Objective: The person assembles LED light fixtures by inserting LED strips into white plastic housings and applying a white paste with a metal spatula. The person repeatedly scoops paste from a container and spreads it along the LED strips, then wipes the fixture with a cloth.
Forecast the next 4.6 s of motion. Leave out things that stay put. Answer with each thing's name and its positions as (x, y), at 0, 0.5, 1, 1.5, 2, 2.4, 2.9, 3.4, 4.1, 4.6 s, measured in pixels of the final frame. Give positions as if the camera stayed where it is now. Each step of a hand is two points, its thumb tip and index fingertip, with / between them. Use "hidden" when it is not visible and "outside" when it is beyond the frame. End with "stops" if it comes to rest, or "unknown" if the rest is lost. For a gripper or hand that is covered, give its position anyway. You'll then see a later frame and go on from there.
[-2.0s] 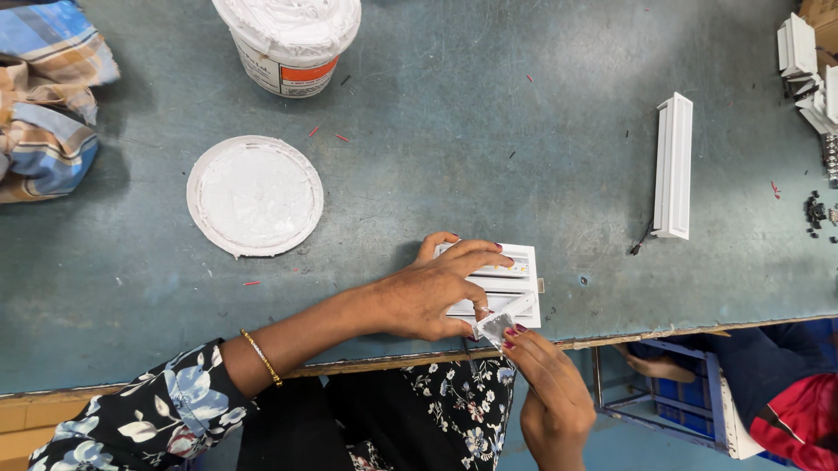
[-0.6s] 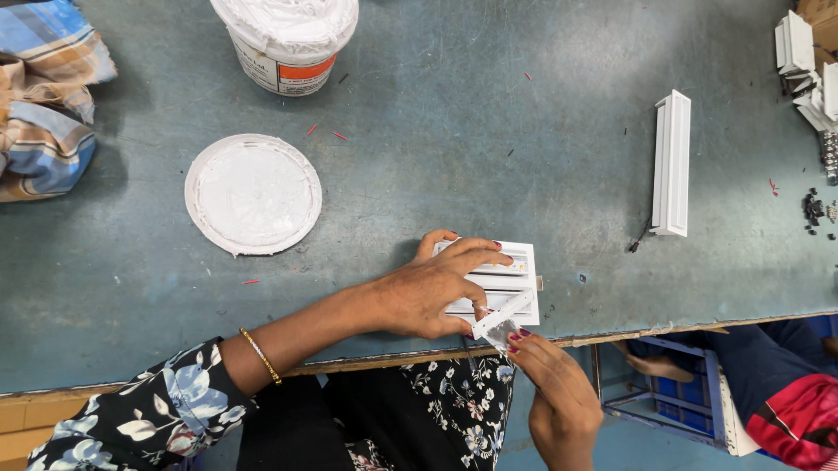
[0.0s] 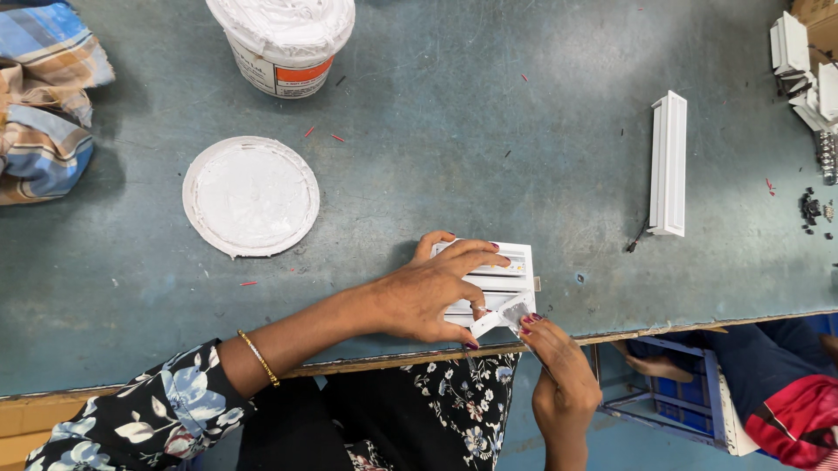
flat metal spatula: (520, 318) (526, 312) (535, 313) (537, 321) (532, 329) (514, 327) (531, 336) (505, 341) (494, 340) (510, 346)
right hand: (551, 358)/(531, 330) (555, 348)/(538, 323) (560, 347)/(547, 325) (557, 349)/(548, 333) (553, 357)/(543, 339) (529, 359)/(520, 340) (542, 361)/(546, 344) (517, 369)/(513, 351) (491, 374)/(491, 358) (509, 374)/(508, 361)

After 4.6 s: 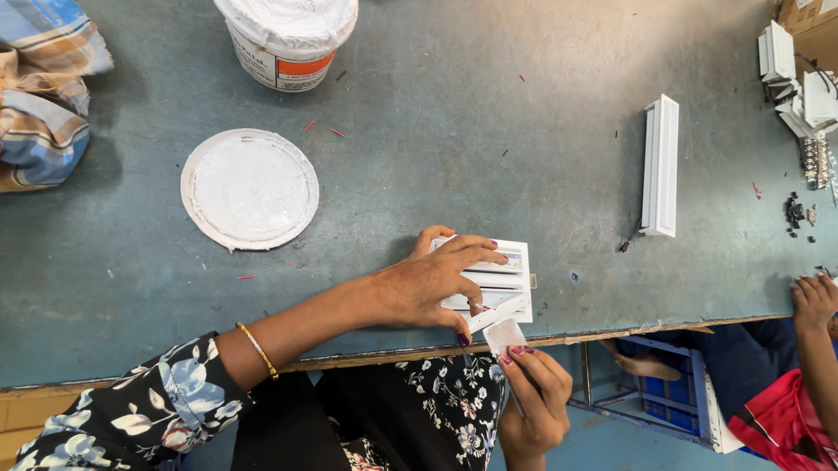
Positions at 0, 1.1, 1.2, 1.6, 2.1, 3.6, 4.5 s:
flat metal spatula: (507, 340) (527, 319) (525, 321) (518, 322) (552, 324) (323, 206) (323, 206)
white LED strip: (496, 313) (497, 312) (497, 313) (496, 314) (496, 312) (482, 305) (470, 291)
left hand: (466, 346)/(468, 323) (468, 348)/(471, 319) (467, 348)/(470, 319) (467, 347)/(469, 318) (467, 345)/(468, 318) (447, 328)/(454, 305) (432, 301)/(437, 269)
right hand: (505, 368)/(505, 355) (525, 345)/(525, 330) (524, 348)/(525, 334) (518, 352)/(519, 338) (570, 351)/(572, 337) (520, 314)/(529, 288) (518, 289)/(524, 259)

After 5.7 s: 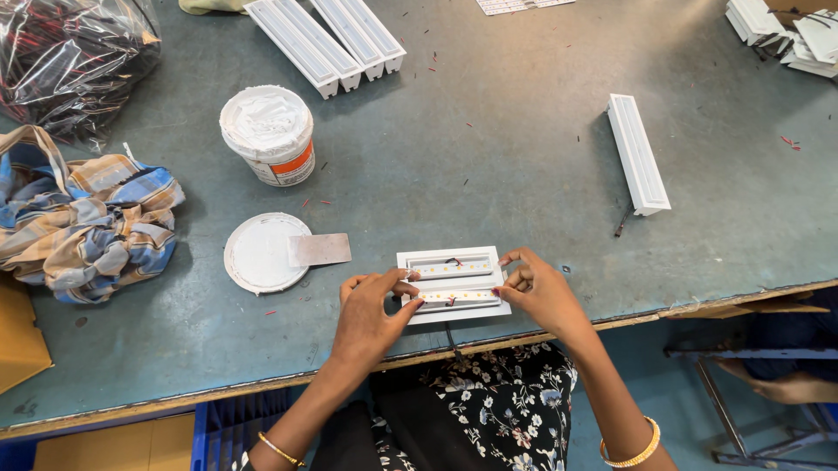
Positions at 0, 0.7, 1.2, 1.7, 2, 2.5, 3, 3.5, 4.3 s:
left hand: (419, 303)/(413, 277) (417, 304)/(419, 271) (421, 300)/(422, 272) (421, 309)/(424, 291) (423, 302)/(425, 278) (422, 300)/(435, 274) (433, 322)/(443, 289) (436, 326)/(454, 283) (434, 327)/(445, 281)
right hand: (495, 291)/(502, 266) (483, 299)/(479, 266) (480, 297)/(474, 266) (477, 300)/(477, 264) (477, 302)/(478, 254) (478, 302)/(468, 242) (476, 302)/(464, 236) (529, 290)/(536, 289) (445, 337)/(446, 357)

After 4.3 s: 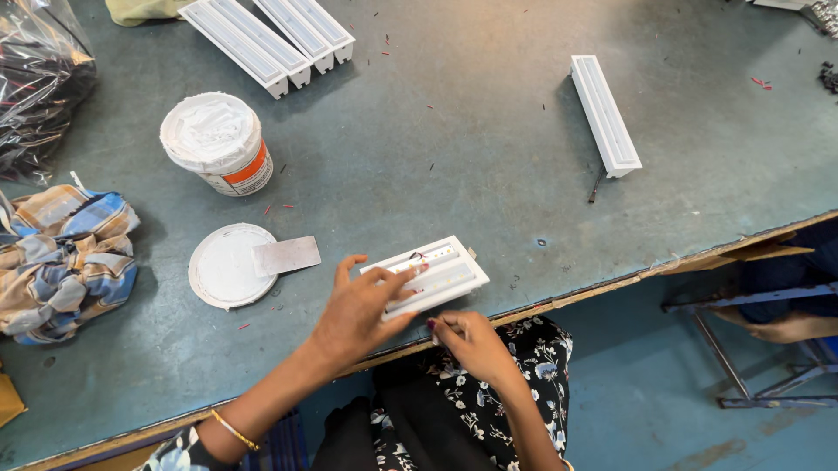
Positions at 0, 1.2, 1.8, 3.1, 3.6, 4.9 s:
white double-channel light housing: (424, 279) (446, 326) (451, 335) (446, 326) (459, 309) (442, 280)
white LED strip: (431, 290) (447, 330) (451, 339) (450, 336) (465, 324) (450, 264)
white LED strip: (418, 262) (440, 305) (445, 317) (441, 306) (449, 291) (435, 295)
left hand: (413, 317)/(418, 269) (429, 369)/(431, 330) (434, 383)/(441, 348) (434, 382)/(441, 344) (418, 289)/(381, 236) (400, 281)/(359, 242)
right hand: (429, 324)/(433, 343) (458, 378)/(454, 371) (463, 379)/(458, 364) (514, 337)/(492, 335) (514, 328)/(498, 319) (468, 308)/(480, 246)

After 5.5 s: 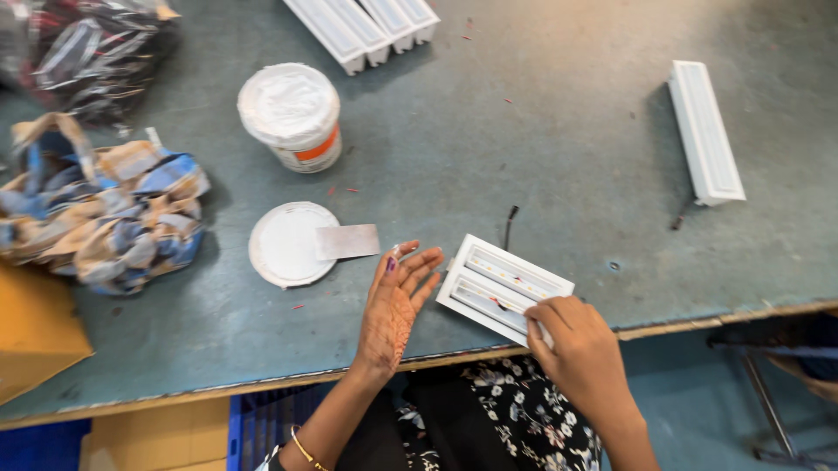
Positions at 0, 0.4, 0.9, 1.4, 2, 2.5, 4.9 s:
white double-channel light housing: (504, 293) (509, 286) (506, 289) (505, 291) (505, 294) hidden (512, 313)
white LED strip: (496, 306) (501, 299) (498, 302) (496, 303) (495, 304) hidden (508, 327)
blue and tan plaid cloth: (105, 207) (103, 201) (115, 200) (140, 200) (100, 216) (585, 342) (147, 236)
left hand: (392, 264)/(416, 245) (163, 177)/(64, 171) (151, 200)/(142, 220) (145, 215)/(137, 234) (17, 201)/(53, 212) (497, 331)/(489, 284) (494, 339)/(502, 260)
right hand: (529, 326)/(533, 316) (534, 320)/(535, 309) (531, 323)/(534, 314) (529, 324)/(523, 306) (525, 332)/(518, 290) (495, 358)/(515, 273) unknown

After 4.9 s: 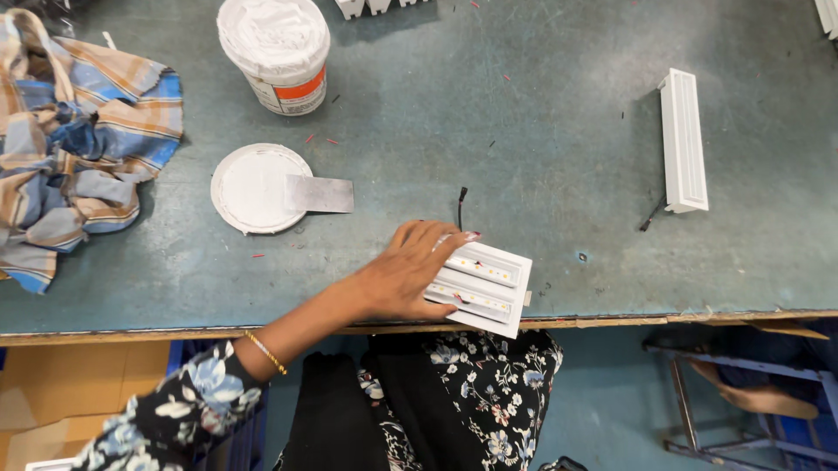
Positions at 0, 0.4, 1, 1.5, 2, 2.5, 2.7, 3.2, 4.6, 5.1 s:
white double-channel light housing: (474, 285) (468, 279) (467, 278) (469, 278) (468, 280) (468, 278) (474, 276) (496, 296) (469, 283) (475, 280)
white LED strip: (478, 266) (472, 262) (471, 263) (474, 263) (473, 264) (480, 266) (490, 269) (518, 280) (470, 265) (474, 263)
white LED strip: (467, 298) (464, 293) (461, 294) (470, 300) (480, 303) (507, 312) (504, 310) (513, 315) (467, 305) (482, 295)
left hand: (452, 309)/(472, 233) (440, 294)/(443, 239) (436, 289)/(438, 275) (445, 302)/(448, 284) (466, 314)/(458, 306) (474, 360)/(481, 262) (475, 335)/(499, 238) (476, 338)/(513, 261) (443, 315)/(444, 296) (451, 290)/(441, 302)

